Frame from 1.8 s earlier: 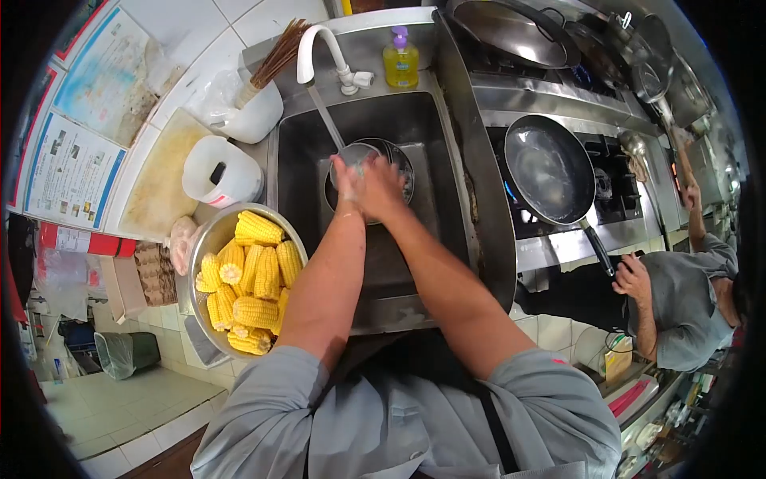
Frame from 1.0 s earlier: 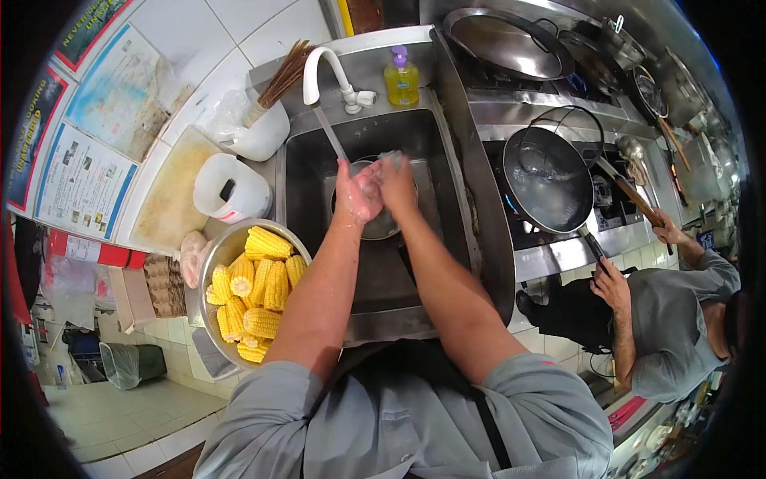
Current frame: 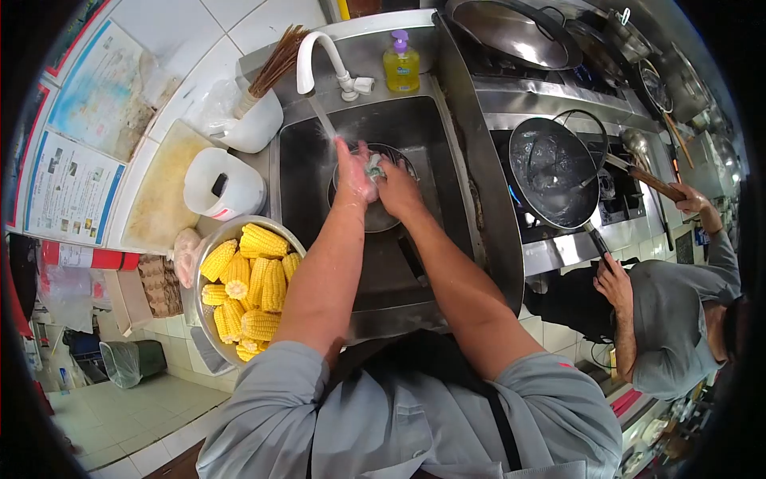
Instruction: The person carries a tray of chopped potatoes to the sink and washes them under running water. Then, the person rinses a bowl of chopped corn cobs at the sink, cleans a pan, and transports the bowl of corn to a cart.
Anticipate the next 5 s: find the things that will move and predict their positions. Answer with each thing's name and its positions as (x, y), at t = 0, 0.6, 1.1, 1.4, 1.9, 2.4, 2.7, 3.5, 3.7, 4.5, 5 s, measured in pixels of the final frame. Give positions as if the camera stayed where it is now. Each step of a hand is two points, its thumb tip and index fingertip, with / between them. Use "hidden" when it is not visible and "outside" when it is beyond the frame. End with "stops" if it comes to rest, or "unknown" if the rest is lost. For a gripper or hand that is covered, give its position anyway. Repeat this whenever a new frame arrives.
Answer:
green-gray scrub pad: (375, 168) (376, 179) (385, 157) (377, 153) (304, 143) hidden hidden hidden hidden hidden hidden
left hand: (334, 139)/(368, 140) (346, 145)/(392, 140) (374, 158)/(403, 157) (357, 155)/(388, 160) (296, 123)/(296, 126) (322, 134)/(344, 136) (329, 126)/(352, 120) (345, 143)/(354, 147) (347, 138)/(357, 141) (327, 141)/(348, 140) (355, 145)/(367, 143)
right hand: (376, 181)/(376, 164) (379, 186)/(384, 171) (381, 164)/(390, 151) (369, 160)/(378, 147) (315, 150)/(315, 143) (332, 144)/(331, 141) (325, 165)/(337, 144) (339, 155)/(335, 152) (322, 189)/(313, 181) (323, 168)/(333, 150) (360, 141)/(368, 145)

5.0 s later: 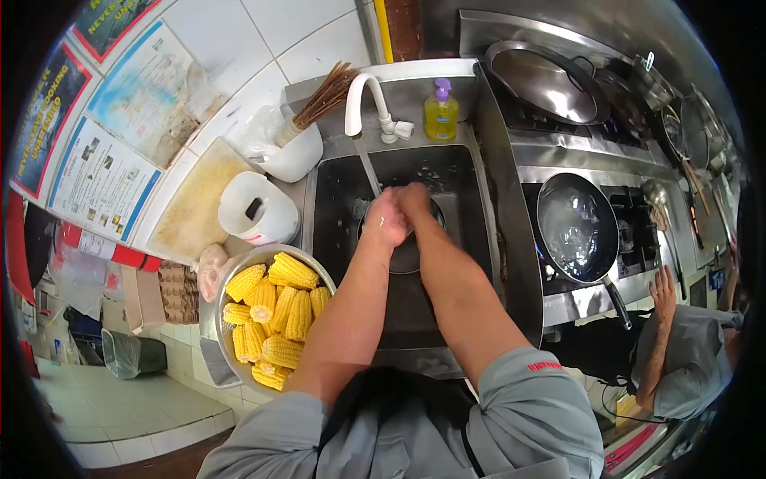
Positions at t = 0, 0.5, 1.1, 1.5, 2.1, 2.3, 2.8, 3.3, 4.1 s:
metal bowl of corn cobs: (275, 320) (275, 320) (276, 327) (384, 386) outside outside (633, 473) (675, 427) (688, 317)
white faucet knob: (403, 129) (403, 126) (357, 158) hidden hidden hidden hidden hidden hidden
left hand: (393, 190)/(403, 188) (222, 350)/(226, 335) (224, 350)/(228, 357) (288, 357)/(288, 359) (565, 463)/(560, 465) (599, 469)/(594, 472) (665, 431)/(662, 430) (696, 388)/(695, 386) (690, 288)/(689, 286)
right hand: (396, 184)/(402, 188) (410, 112)/(399, 125) (331, 301)/(332, 291) (460, 400)/(467, 385) outside outside outside (662, 454)/(659, 452) (684, 341)/(681, 342)

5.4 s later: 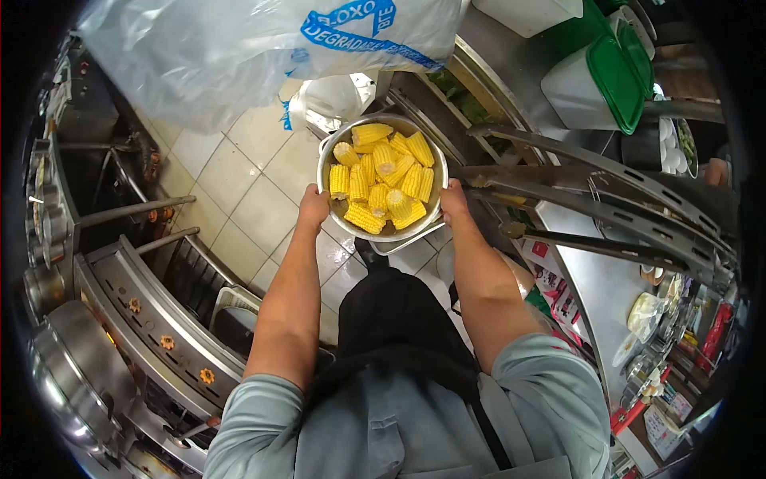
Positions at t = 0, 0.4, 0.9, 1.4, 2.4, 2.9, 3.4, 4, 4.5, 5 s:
left hand: (326, 192)/(322, 193) (330, 195)/(322, 195) (305, 203)/(302, 203) (332, 199)/(332, 203) (331, 192)/(327, 190) (339, 204)/(339, 207) (332, 192)/(330, 196) (248, 232)/(246, 233) (134, 151)/(138, 166) unknown
right hand: (437, 185)/(440, 180) (440, 193)/(442, 193) (426, 216)/(433, 222) (352, 182)/(358, 161) (423, 312)/(439, 289) (374, 200)/(379, 194) (425, 321)/(432, 303) (421, 289)/(422, 286) (165, 139)/(173, 137) (81, 64)/(80, 61)

